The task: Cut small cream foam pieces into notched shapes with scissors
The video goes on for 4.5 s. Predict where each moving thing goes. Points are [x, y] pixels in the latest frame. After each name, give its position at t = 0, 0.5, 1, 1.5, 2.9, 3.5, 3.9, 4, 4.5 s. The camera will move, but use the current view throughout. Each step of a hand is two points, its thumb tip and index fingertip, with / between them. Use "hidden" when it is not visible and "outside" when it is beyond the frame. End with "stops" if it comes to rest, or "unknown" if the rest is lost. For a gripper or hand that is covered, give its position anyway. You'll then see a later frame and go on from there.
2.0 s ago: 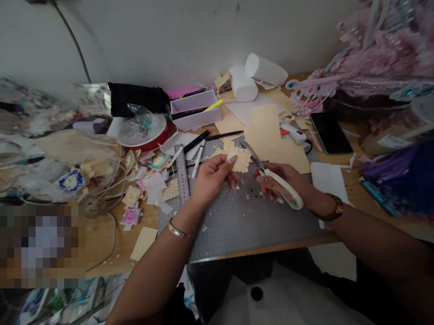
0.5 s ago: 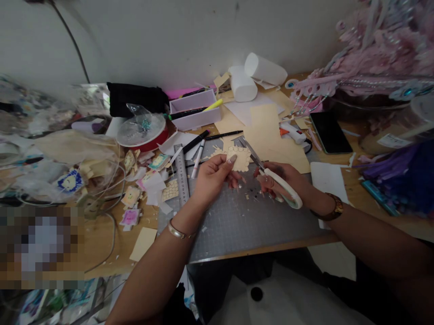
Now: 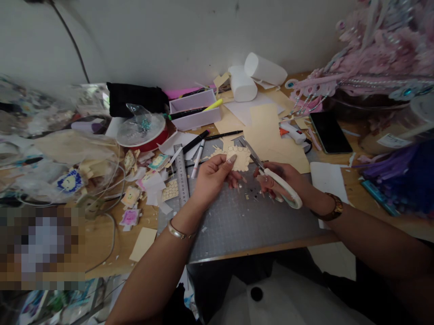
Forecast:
small notched cream foam piece: [239, 159] [240, 159] [240, 158] [240, 159] [231, 156] [233, 160] [233, 160] [233, 160] [227, 153]
left hand: [239, 157]/[233, 168] [239, 157]/[233, 169] [239, 157]/[234, 168] [240, 157]/[234, 167] [227, 149]/[225, 155] [229, 151]/[231, 148] [230, 151]/[233, 150] [230, 151]/[233, 150] [220, 147]/[221, 150]
right hand: [254, 176]/[256, 179] [256, 171]/[256, 179] [255, 174]/[255, 178] [255, 173]/[255, 177] [253, 188]/[254, 186] [253, 191]/[255, 191] [254, 191]/[254, 191] [254, 191]/[254, 191] [255, 180]/[255, 178]

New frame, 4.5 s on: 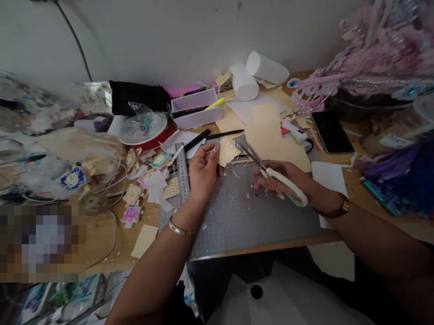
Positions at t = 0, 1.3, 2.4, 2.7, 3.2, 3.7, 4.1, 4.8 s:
white-handled scissors: [265, 169] [284, 149] [286, 145] [280, 150] [275, 152] [273, 151] [270, 158] [261, 144]
small notched cream foam piece: [228, 152] [252, 165] [252, 163] [253, 166] [247, 163] [229, 148] [228, 147] [225, 146]
left hand: [222, 146]/[222, 149] [253, 165]/[239, 164] [252, 164]/[237, 163] [254, 168]/[241, 164] [253, 166]/[245, 171] [234, 149]/[227, 158] [233, 149]/[228, 157] [230, 148]/[225, 157]
right hand: [256, 179]/[256, 176] [268, 162]/[271, 154] [270, 154]/[274, 148] [261, 162]/[267, 154] [257, 164]/[263, 155] [269, 158]/[259, 154] [270, 167]/[256, 164] [255, 152]/[255, 160]

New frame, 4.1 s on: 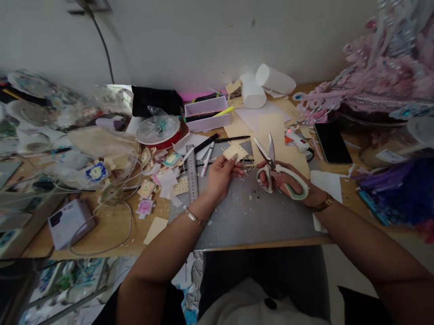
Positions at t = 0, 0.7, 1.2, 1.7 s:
white-handled scissors: [273, 165] [265, 151] [254, 164] [255, 163]
right hand: [272, 173]/[260, 169] [260, 160]/[259, 165] [246, 169]/[252, 176] [246, 168]/[252, 174]

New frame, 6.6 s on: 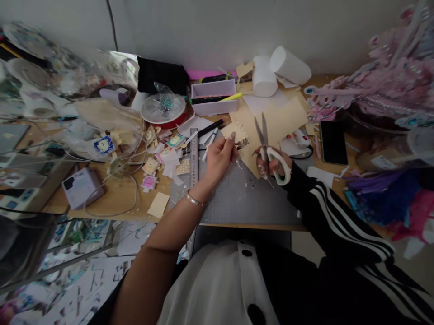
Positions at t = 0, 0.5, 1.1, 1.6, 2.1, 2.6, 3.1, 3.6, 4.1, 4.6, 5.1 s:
white-handled scissors: [266, 149] [258, 154] [257, 154] [257, 153] [260, 152] [258, 153] [256, 156] [254, 159] [253, 161] [257, 158] [263, 157]
small notched cream foam piece: [234, 133] [237, 135] [238, 137] [239, 137] [242, 138] [239, 137] [236, 134] [235, 136] [235, 135] [238, 135] [243, 139]
left hand: [233, 130]/[234, 149] [238, 135]/[240, 154] [240, 136]/[241, 157] [242, 137]/[243, 158] [248, 138]/[244, 162] [242, 136]/[243, 154] [236, 133]/[236, 153] [233, 133]/[234, 151] [230, 131]/[230, 151] [237, 135]/[236, 152] [249, 144]/[242, 164]
right hand: [262, 164]/[258, 153] [256, 166]/[249, 161] [249, 162]/[247, 158] [247, 162]/[247, 159] [250, 160]/[249, 159] [247, 163]/[249, 159] [247, 168]/[248, 161] [246, 169]/[247, 163] [244, 172]/[245, 166] [250, 167]/[247, 162] [257, 166]/[249, 161]

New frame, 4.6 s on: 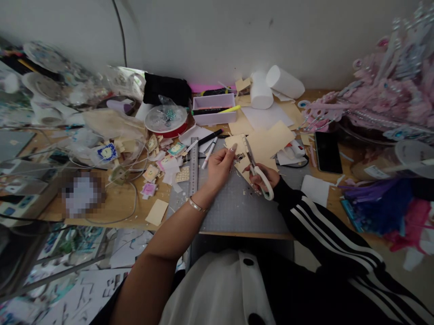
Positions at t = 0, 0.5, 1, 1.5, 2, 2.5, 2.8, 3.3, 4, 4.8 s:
left hand: [236, 145]/[235, 161] [247, 154]/[240, 172] [241, 150]/[241, 167] [240, 150]/[235, 172] [241, 152]/[232, 172] [240, 153]/[231, 172] [239, 153]/[230, 172] [241, 153]/[232, 173] [237, 150]/[229, 169] [236, 149]/[228, 167]
right hand: [249, 176]/[245, 171] [255, 175]/[248, 170] [252, 174]/[248, 172] [260, 173]/[250, 168] [258, 178]/[249, 174] [256, 181]/[249, 175] [256, 181]/[248, 175] [256, 178]/[246, 174] [253, 181]/[252, 177] [253, 183]/[249, 176]

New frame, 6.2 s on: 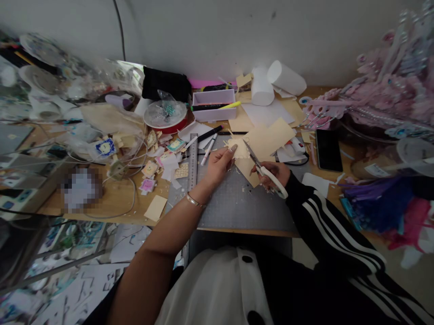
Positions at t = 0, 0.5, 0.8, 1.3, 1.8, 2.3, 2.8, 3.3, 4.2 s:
white-handled scissors: [260, 168] [262, 164] [264, 163] [264, 164] [270, 154] [278, 152] [276, 153] [267, 158] [257, 166]
small notched cream foam piece: [238, 148] [242, 147] [245, 150] [246, 149] [248, 156] [250, 153] [254, 157] [237, 143] [240, 146]
left hand: [237, 146]/[229, 165] [242, 150]/[234, 169] [248, 157]/[237, 175] [248, 156]/[239, 174] [248, 159]/[235, 175] [251, 157]/[239, 174] [252, 157]/[243, 171] [238, 144]/[234, 159] [241, 147]/[234, 161]
right hand: [254, 179]/[251, 174] [258, 175]/[251, 172] [263, 174]/[251, 172] [257, 174]/[252, 172] [256, 165]/[259, 159] [256, 157]/[266, 155] [253, 160]/[264, 156] [259, 162]/[258, 161] [248, 177]/[249, 173]

